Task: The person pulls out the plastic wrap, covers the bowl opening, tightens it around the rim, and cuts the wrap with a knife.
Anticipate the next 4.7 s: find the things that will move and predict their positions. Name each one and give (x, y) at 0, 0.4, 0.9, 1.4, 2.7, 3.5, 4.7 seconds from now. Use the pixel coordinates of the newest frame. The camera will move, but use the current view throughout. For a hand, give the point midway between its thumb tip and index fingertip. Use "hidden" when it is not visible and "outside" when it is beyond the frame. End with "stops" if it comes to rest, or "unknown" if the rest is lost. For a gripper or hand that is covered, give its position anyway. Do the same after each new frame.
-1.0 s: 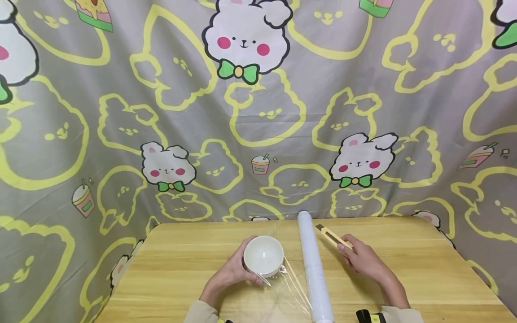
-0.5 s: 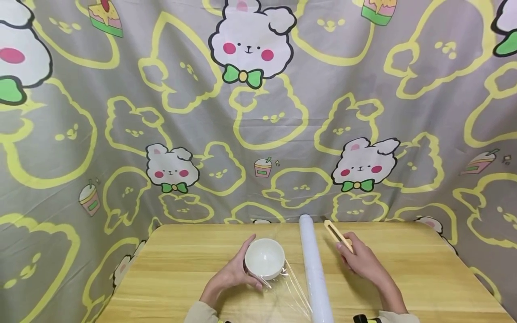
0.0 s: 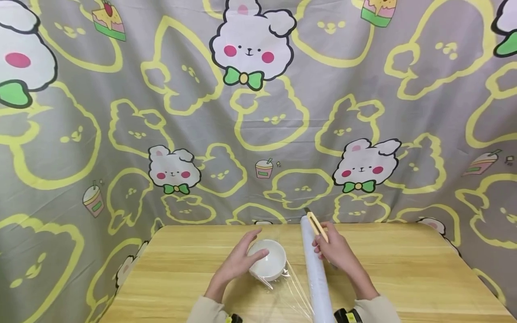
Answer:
yellow utility knife: (317, 226) (309, 221) (309, 222) (308, 221) (305, 221) (306, 226) (309, 236)
left hand: (265, 240) (289, 222) (294, 222) (294, 227) (296, 226) stops
right hand: (320, 232) (312, 225) (312, 225) (311, 224) (308, 222) (309, 227) (311, 237)

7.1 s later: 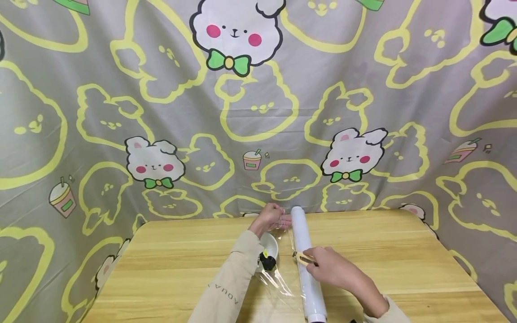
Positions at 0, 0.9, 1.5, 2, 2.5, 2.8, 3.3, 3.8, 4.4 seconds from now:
yellow utility knife: (307, 259) (314, 285) (316, 293) (319, 300) (321, 310) (322, 317) outside (346, 304) (351, 257)
roll of plastic wrap: (306, 263) (306, 263) (306, 263) (306, 263) (306, 263) (306, 263) (306, 263) (306, 263) (332, 264)
clear plastic wrap sheet: (284, 266) (284, 265) (284, 265) (285, 265) (284, 265) (284, 266) (280, 265) (275, 263) (273, 262)
left hand: (285, 214) (284, 213) (284, 213) (285, 213) (284, 213) (284, 213) (284, 217) (278, 222) (257, 244)
right hand: (307, 262) (313, 288) (314, 298) (318, 306) (322, 317) (322, 322) outside (343, 307) (351, 255)

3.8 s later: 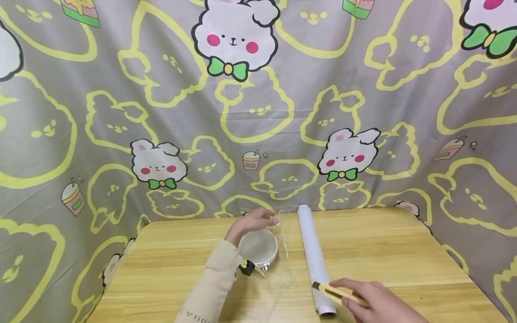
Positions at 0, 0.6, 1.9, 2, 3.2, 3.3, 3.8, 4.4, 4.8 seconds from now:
yellow utility knife: (341, 294) (345, 250) (371, 252) (371, 254) (384, 264) stops
roll of plastic wrap: (314, 257) (327, 257) (349, 253) stops
left hand: (276, 219) (257, 240) (250, 252) (250, 251) (250, 251) (251, 251) (256, 252) stops
right hand: (338, 297) (346, 249) (372, 245) (372, 246) (385, 244) (382, 240) (353, 229) (299, 247) (292, 251)

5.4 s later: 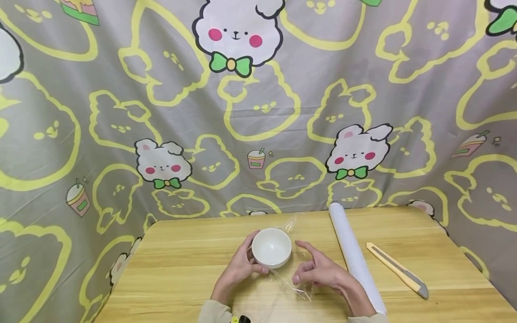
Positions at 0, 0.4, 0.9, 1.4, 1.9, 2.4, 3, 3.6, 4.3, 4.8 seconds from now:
clear plastic wrap sheet: (285, 260) (285, 260) (284, 259) (285, 258) (285, 257) (284, 257) (283, 254) (284, 253) (285, 250) (287, 249)
right hand: (296, 261) (297, 268) (292, 284) (291, 281) (301, 268) (294, 271) (285, 271) (292, 264) (298, 249) (303, 248)

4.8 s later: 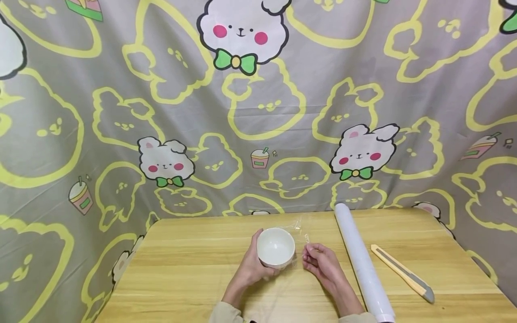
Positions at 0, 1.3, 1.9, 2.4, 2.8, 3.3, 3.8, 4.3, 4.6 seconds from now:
right hand: (306, 249) (315, 244) (300, 251) (296, 256) (296, 257) (308, 244) stops

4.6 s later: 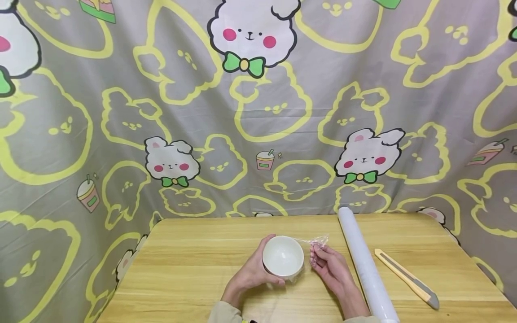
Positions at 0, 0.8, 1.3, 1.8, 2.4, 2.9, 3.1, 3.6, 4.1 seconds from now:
right hand: (315, 247) (324, 235) (302, 243) (310, 254) (306, 264) (305, 270) (304, 272) (304, 270) (306, 268)

